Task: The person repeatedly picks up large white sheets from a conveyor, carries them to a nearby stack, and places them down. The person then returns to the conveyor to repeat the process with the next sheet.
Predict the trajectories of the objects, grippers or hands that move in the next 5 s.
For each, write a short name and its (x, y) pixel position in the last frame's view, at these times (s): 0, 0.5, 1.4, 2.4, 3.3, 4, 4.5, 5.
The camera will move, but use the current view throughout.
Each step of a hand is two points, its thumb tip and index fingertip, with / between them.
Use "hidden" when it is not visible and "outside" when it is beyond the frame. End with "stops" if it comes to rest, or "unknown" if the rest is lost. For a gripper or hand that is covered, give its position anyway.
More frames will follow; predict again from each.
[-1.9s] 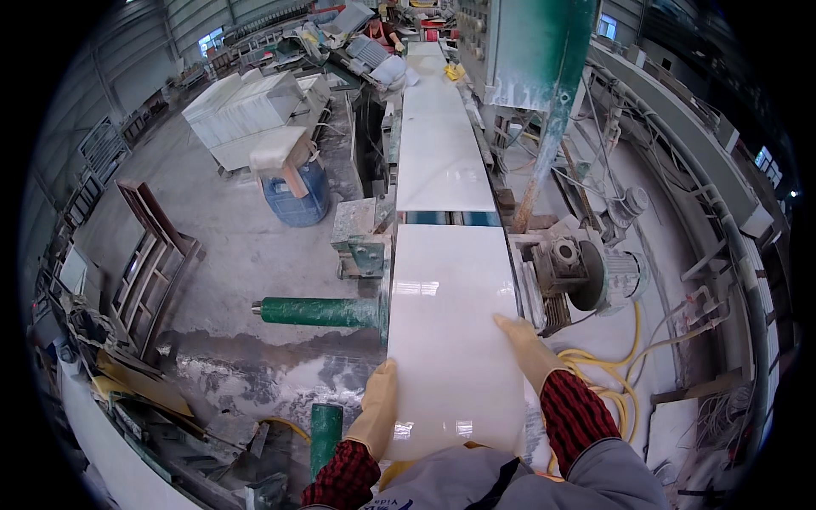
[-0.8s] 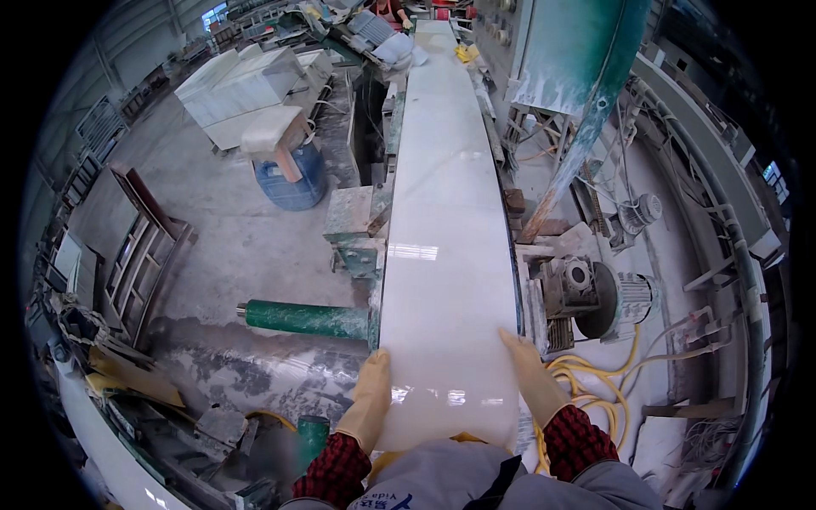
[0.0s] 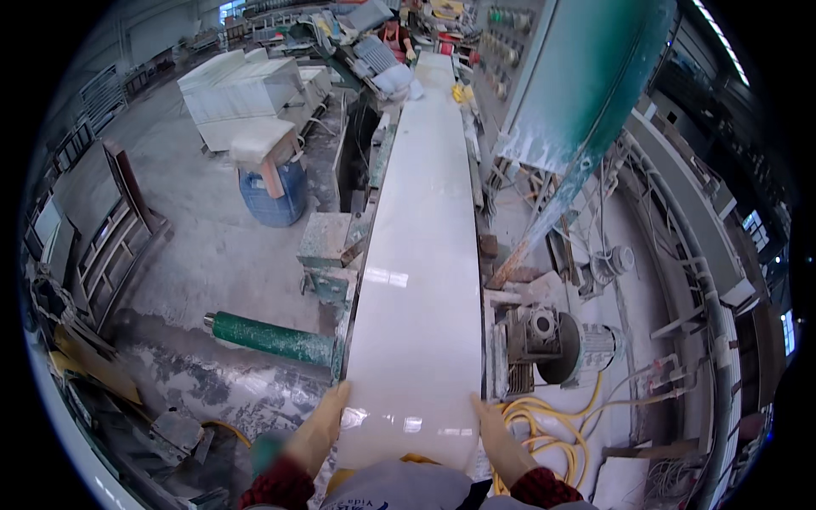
narrow white polished slab: (418, 306) (414, 303) (411, 300) (399, 284) stops
left hand: (344, 383)/(362, 386) (352, 426)/(366, 432) (339, 419)/(357, 406) (340, 453)/(350, 442) outside outside unknown
right hand: (468, 403)/(463, 399) (467, 430)/(468, 438) (356, 434)/(343, 413) (438, 448)/(432, 436) outside outside outside outside

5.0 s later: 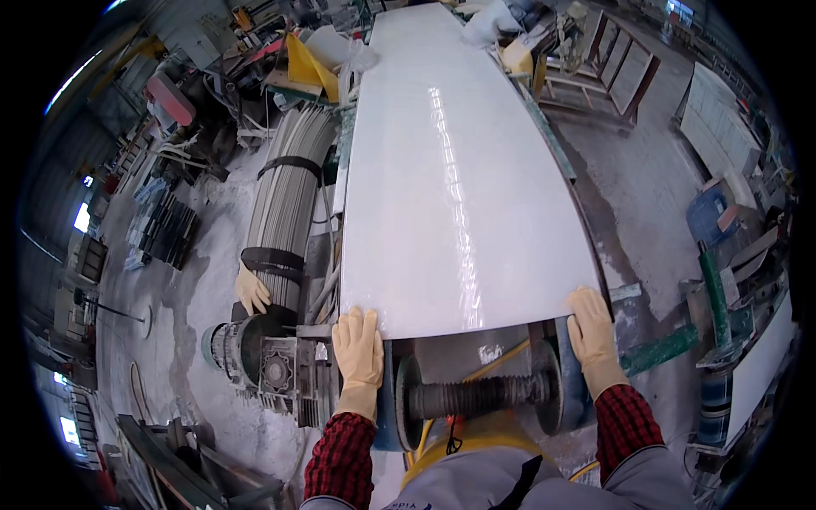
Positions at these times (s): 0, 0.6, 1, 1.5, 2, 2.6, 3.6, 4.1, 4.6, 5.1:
wide white polished slab: (449, 181) (454, 191) (455, 193) (454, 194) (455, 195) (455, 198) (455, 203) (455, 208) stops
left hand: (376, 332)/(371, 312) (372, 334)/(369, 313) (368, 334)/(366, 315) (369, 337)/(366, 317) (368, 337)/(366, 319) (369, 341)/(367, 322) (370, 345)/(367, 327) (370, 348)/(368, 329) stops
right hand: (572, 319)/(572, 298) (571, 320)/(573, 298) (571, 322)/(572, 302) (573, 323)/(574, 304) (572, 326)/(573, 307) (572, 330)/(574, 308) (574, 333)/(574, 312) (573, 335)/(578, 310) (574, 339)/(582, 311) (575, 340)/(585, 312)

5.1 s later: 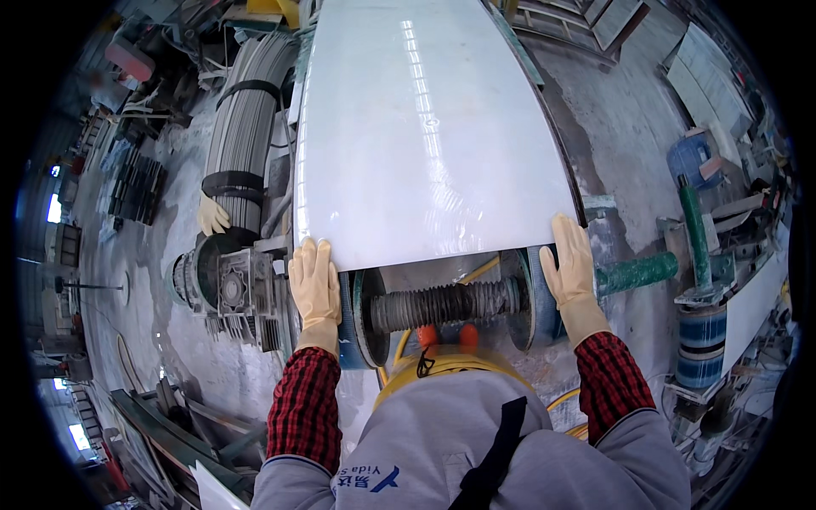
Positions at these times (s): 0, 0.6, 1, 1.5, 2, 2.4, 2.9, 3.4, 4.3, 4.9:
wide white polished slab: (420, 122) (420, 123) (420, 125) (421, 126) (421, 128) (422, 131) (420, 132) (421, 134) (423, 138) (424, 142)
left hand: (329, 264)/(325, 243) (330, 268)/(325, 247) (330, 269)/(326, 248) (330, 271)/(326, 250) (330, 274)/(326, 254) (330, 276)/(327, 257) (331, 279)/(326, 258) (331, 281)/(327, 262) (330, 286)/(327, 268) (330, 291)/(327, 272)
right hand: (546, 249)/(556, 218) (546, 252)/(552, 225) (547, 254)/(552, 228) (545, 257)/(552, 229) (546, 260)/(553, 232) (547, 262)/(554, 236) (548, 264)/(555, 239) (548, 268)/(555, 242) (548, 272)/(556, 244) (548, 276)/(557, 248)

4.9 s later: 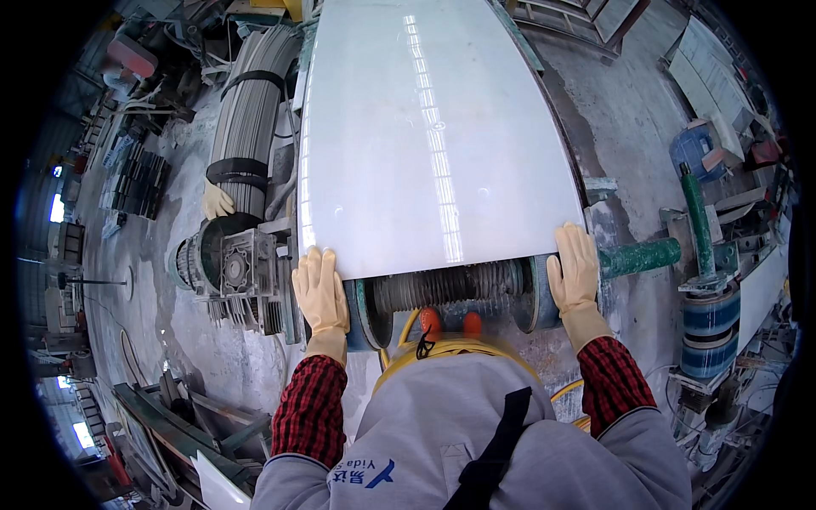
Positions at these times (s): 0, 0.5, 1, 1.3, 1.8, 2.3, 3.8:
wide white polished slab: (426, 124) (425, 124) (426, 125) (426, 127) (423, 129) (420, 132) (416, 140)
right hand: (551, 257)/(559, 229) (553, 260)/(561, 235) (554, 264)/(561, 238) (552, 265)/(561, 237) (555, 267)/(563, 239) (537, 278)/(540, 251) (540, 221)/(540, 203)

